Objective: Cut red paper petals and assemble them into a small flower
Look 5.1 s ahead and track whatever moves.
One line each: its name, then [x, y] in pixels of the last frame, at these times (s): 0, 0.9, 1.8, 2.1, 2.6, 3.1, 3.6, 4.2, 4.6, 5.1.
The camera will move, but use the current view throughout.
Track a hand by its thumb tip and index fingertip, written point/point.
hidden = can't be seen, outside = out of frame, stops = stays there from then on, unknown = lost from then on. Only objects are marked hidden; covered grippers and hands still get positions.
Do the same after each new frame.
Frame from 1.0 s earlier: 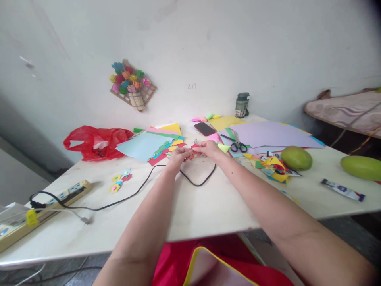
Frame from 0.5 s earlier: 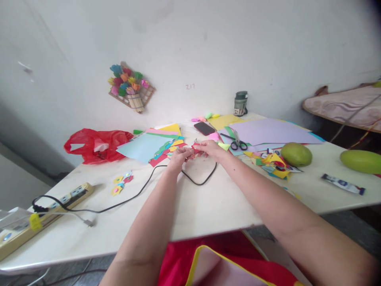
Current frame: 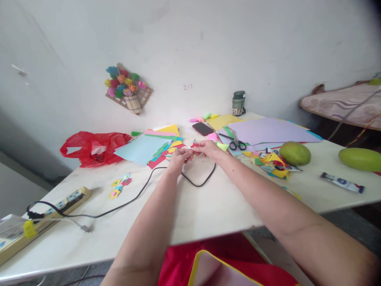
small red paper flower: [194, 146] [195, 146] [194, 146] [194, 146] [195, 146] [193, 147] [192, 150] [192, 152] stops
left hand: [195, 151]/[191, 156] [196, 151]/[192, 157] [187, 144]/[185, 153] [187, 143]/[183, 155] [194, 153]/[191, 152] [194, 152]/[191, 153] [190, 150]/[188, 153] [192, 152]/[189, 155] stops

